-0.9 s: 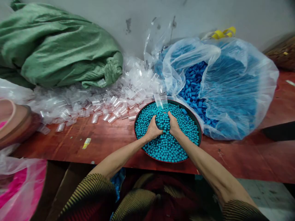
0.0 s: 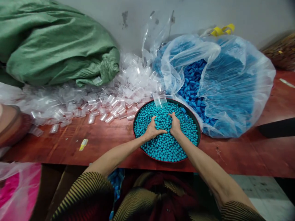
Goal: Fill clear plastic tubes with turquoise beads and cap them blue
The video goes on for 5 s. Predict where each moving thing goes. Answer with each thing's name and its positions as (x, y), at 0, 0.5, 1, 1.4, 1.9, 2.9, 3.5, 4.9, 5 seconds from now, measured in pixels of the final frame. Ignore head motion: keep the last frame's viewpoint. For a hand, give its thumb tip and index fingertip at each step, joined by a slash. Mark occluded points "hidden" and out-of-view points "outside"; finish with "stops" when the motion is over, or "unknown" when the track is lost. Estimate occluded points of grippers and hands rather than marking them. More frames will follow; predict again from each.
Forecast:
clear tube of turquoise beads: hidden hidden (154, 128) (156, 128) (156, 129) (159, 129) (153, 131) (157, 137) (157, 137)
left hand: (166, 133)/(157, 117) (161, 132)/(156, 115) (157, 131)/(150, 120) (157, 130)/(154, 126) (156, 130)/(155, 126) (158, 132)/(158, 129) (157, 130)/(157, 128) (162, 137)/(161, 128) (162, 137)/(160, 126)
right hand: (173, 111)/(166, 115) (153, 122)/(151, 117) (178, 113)/(179, 110) (170, 117)/(168, 114) (190, 96)/(192, 96) (170, 123)/(171, 121) (168, 123)/(164, 120) (164, 133)/(160, 130) (165, 134)/(160, 132)

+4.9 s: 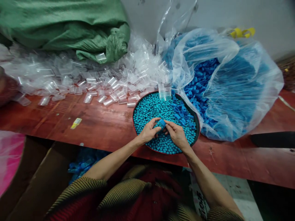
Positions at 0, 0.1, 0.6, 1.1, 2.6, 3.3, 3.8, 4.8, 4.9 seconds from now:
clear tube of turquoise beads: (159, 125) (159, 125) (157, 125) (161, 124) (99, 111) stops
left hand: (161, 128)/(161, 119) (161, 128)/(161, 117) (159, 125)/(160, 120) (162, 128)/(161, 118) (143, 119)/(144, 116) (159, 121)/(160, 118) (159, 119)/(159, 119) (162, 122)/(162, 114) (161, 121)/(162, 115)
right hand: (165, 124)/(160, 121) (165, 125)/(160, 123) (163, 128)/(157, 123) (161, 129)/(160, 119) (173, 119)/(175, 119) (168, 124)/(167, 118) (167, 118)/(163, 114) (164, 121)/(160, 121) (164, 122)/(160, 122)

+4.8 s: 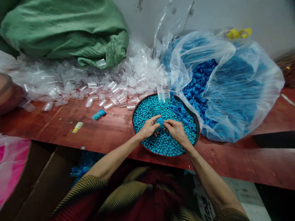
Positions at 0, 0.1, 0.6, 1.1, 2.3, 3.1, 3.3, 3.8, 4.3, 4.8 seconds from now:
clear tube of turquoise beads: (159, 123) (158, 123) (159, 125) (159, 125) (161, 124) (157, 131) (152, 130) (94, 124) stops
left hand: (161, 124)/(161, 116) (160, 124)/(161, 117) (162, 125)/(163, 119) (161, 124)/(161, 120) (163, 123)/(163, 119) (160, 127)/(159, 123) (154, 127)/(155, 124) (132, 120)/(135, 117) (160, 120)/(160, 115) (162, 123)/(160, 118)
right hand: (163, 123)/(160, 123) (163, 124)/(159, 124) (165, 126)/(161, 127) (164, 128)/(159, 125) (154, 130)/(161, 116) (150, 137)/(156, 120) (145, 139)/(151, 120) (183, 118)/(181, 117) (173, 121)/(173, 120) (172, 120)/(169, 116)

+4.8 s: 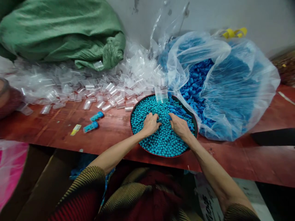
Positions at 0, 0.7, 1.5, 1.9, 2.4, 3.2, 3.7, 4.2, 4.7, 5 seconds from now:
clear tube of turquoise beads: (157, 121) (157, 123) (155, 124) (156, 125) (157, 126) (157, 126) (156, 126) (158, 129) (157, 129) (152, 128)
left hand: (160, 124)/(158, 119) (159, 123)/(158, 122) (158, 124)/(159, 119) (160, 127)/(159, 119) (161, 131)/(161, 120) (161, 129)/(160, 122) (159, 126)/(159, 117) (162, 127)/(160, 123) (160, 128)/(158, 122) (155, 127)/(154, 121)
right hand: (171, 120)/(168, 117) (163, 124)/(159, 122) (160, 125)/(157, 125) (160, 123)/(159, 126) (161, 123)/(162, 127) (164, 127)/(163, 121) (150, 138)/(157, 117) (150, 134)/(159, 120) (152, 136)/(157, 121) (147, 137)/(151, 119)

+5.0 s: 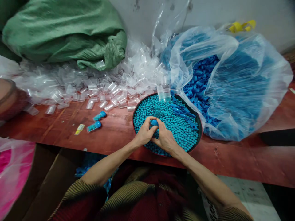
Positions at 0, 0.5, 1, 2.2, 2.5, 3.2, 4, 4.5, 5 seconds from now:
clear tube of turquoise beads: (154, 128) (130, 127) (104, 126) stops
clear tube of turquoise beads: hidden (158, 115) (156, 114) (161, 122) (160, 122) (160, 124) (160, 124) (161, 128) (129, 122)
left hand: (157, 127)/(157, 121) (118, 121)/(118, 115) (158, 117)/(156, 112) (161, 123)/(161, 120) (164, 123)/(164, 116) (163, 128)/(163, 117) (165, 127)/(163, 117) (164, 126)/(163, 121) (132, 124)/(133, 118)
right hand: (150, 137)/(154, 119) (177, 114)/(179, 113) (171, 120)/(171, 118) (167, 123)/(163, 118) (166, 121)/(161, 120) (166, 124)/(160, 123) (164, 124)/(161, 116) (153, 134)/(161, 117) (159, 134)/(158, 124)

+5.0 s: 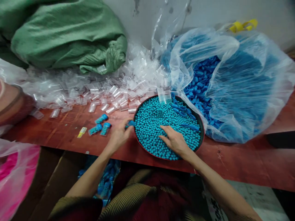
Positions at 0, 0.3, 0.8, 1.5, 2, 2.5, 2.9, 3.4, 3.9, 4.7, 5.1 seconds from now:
clear tube of turquoise beads: (130, 125) (113, 127) stops
clear tube of turquoise beads: hidden (160, 114) (159, 112) (157, 117) (161, 122) (161, 125) (161, 127) (162, 126) (162, 129) (161, 131) (160, 132)
left hand: (132, 127)/(133, 120) (134, 118)/(136, 113) (162, 113)/(161, 109) (160, 118)/(158, 117) (163, 125)/(163, 121) (165, 127)/(164, 120) (166, 129)/(166, 121) (165, 130)/(164, 119) (165, 132)/(166, 124) (165, 130)/(164, 126) (164, 132)/(164, 125)
right hand: (159, 136)/(158, 126) (188, 124)/(187, 120) (175, 122)/(174, 118) (169, 125)/(167, 119) (169, 124)/(164, 117) (166, 128)/(163, 122) (167, 128)/(164, 125) (170, 128)/(166, 121) (169, 130)/(168, 127) (167, 134)/(163, 131) (168, 129)/(167, 123)

